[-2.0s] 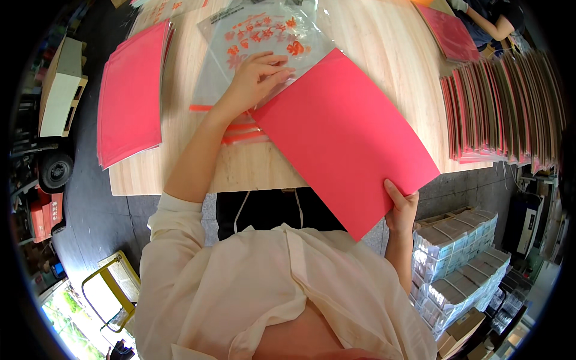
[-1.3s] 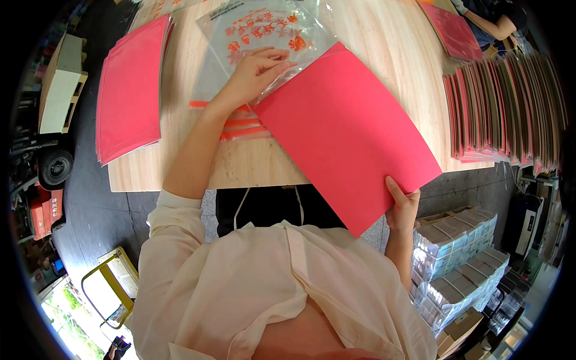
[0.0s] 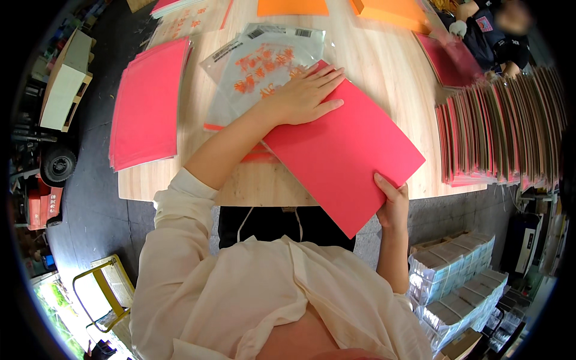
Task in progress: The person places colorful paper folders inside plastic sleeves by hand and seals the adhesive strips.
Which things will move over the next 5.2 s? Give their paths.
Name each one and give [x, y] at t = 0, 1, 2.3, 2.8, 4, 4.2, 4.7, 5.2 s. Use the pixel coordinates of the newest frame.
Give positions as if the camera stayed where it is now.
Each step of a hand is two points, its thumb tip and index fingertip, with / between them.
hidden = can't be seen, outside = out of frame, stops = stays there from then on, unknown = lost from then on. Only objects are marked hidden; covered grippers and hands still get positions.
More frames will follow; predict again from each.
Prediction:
bundle of colored paper with red top sheet: [345, 146] [309, 126] [235, 12] [216, 29] [247, 147] [248, 146] [252, 149] [252, 149]
clear printed plastic sleeve: [268, 72] [293, 113] [235, 22] [217, 31] [247, 152] [248, 150] [253, 153] [253, 154]
thin red adhesive backing strip: hidden hidden outside hidden [254, 200] [229, 194] stops
right hand: [378, 175]/[376, 165] [350, 155]/[353, 138] [291, 24]/[290, 12] [285, 21]/[284, 10] [293, 170]/[277, 156] [234, 194]/[231, 187] [231, 197]/[229, 191] [230, 197]/[231, 193]

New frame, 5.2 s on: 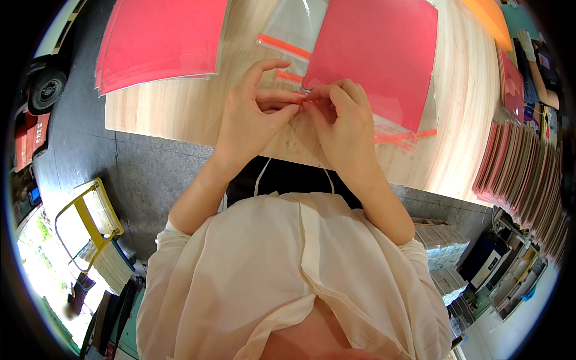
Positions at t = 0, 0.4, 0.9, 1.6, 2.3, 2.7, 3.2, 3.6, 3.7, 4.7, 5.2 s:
thin red adhesive backing strip: [308, 101] [309, 100] [311, 99] [317, 98] [318, 100] [318, 100] [319, 99] [318, 108] [320, 114] [455, 174] hidden
left hand: [297, 102]/[288, 65] [296, 103]/[287, 67] [298, 101]/[289, 68] [307, 103]/[296, 72] [310, 101]/[298, 74] [308, 100]/[295, 77] [310, 96]/[297, 69] [309, 92]/[293, 71] [308, 91]/[291, 72] [290, 101]/[297, 82] [291, 93]/[289, 86]
right hand: [310, 107]/[316, 101] [313, 107]/[319, 99] [313, 107]/[321, 101] [321, 111]/[327, 97] [320, 108]/[326, 99] [321, 108]/[327, 101] [322, 108]/[326, 102] [323, 117]/[324, 109] [327, 123]/[329, 114] [474, 170]/[469, 168] [417, 174]/[427, 164]

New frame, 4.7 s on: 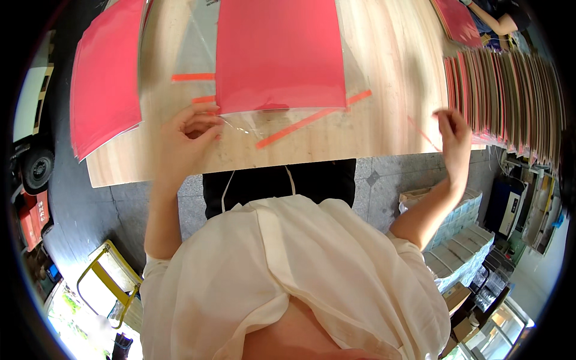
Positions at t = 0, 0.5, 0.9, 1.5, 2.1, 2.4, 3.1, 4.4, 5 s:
bundle of colored paper with red top sheet: [280, 47] [283, 48] [281, 47] [280, 51] [282, 46] [279, 41] [285, 37] [105, 72] [122, 65]
clear printed plastic sleeve: [280, 52] [283, 53] [281, 53] [280, 55] [282, 49] [279, 45] [285, 40] [106, 74] [122, 67]
left hand: [218, 123]/[219, 105] [218, 115]/[214, 111] [217, 113]/[212, 110] [214, 110]/[210, 111] [238, 108]/[235, 77] [271, 128]/[274, 86] [262, 89]/[240, 52] [78, 116]/[79, 103] [77, 100]/[77, 95]
right hand: [442, 121]/[437, 122] [371, 148]/[376, 133] [356, 117]/[358, 108] [353, 107]/[353, 105] [329, 105]/[336, 80] [323, 124]/[330, 88] [356, 71]/[360, 57] [241, 60]/[233, 35] [207, 21]/[213, 2]

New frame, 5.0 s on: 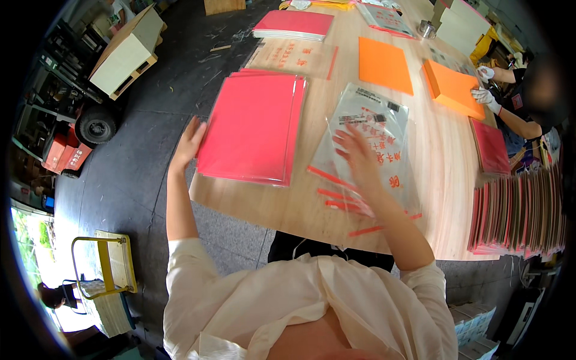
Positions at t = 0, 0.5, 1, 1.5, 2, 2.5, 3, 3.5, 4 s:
bundle of colored paper with red top sheet: [249, 124] [244, 120] [243, 122] [261, 138] [253, 136] [253, 132] stops
clear printed plastic sleeve: [249, 126] [244, 122] [243, 123] [261, 140] [253, 138] [253, 134] stops
stack of sleeved red folders: [254, 130] [247, 126] [246, 128] [263, 142] [256, 141] [255, 137] stops
pile of clear printed plastic sleeves: [371, 148] [371, 148] [371, 148] [371, 148] [371, 148] [371, 148] [345, 142] [365, 153] [375, 157]
left hand: [204, 124]/[198, 118] [221, 107]/[226, 109] [215, 107]/[226, 108] [227, 107]/[224, 100] [206, 89]/[215, 83] [245, 177]/[259, 154] [283, 212]/[279, 175] [328, 176]/[316, 153] [330, 203]/[332, 184]
right hand: [343, 141]/[344, 125] [268, 127]/[288, 116] [263, 132]/[281, 117] [296, 130]/[317, 117] [295, 104]/[318, 96] [265, 78]/[284, 90] [339, 82]/[340, 78] [403, 186]/[412, 177] [403, 174]/[406, 173]

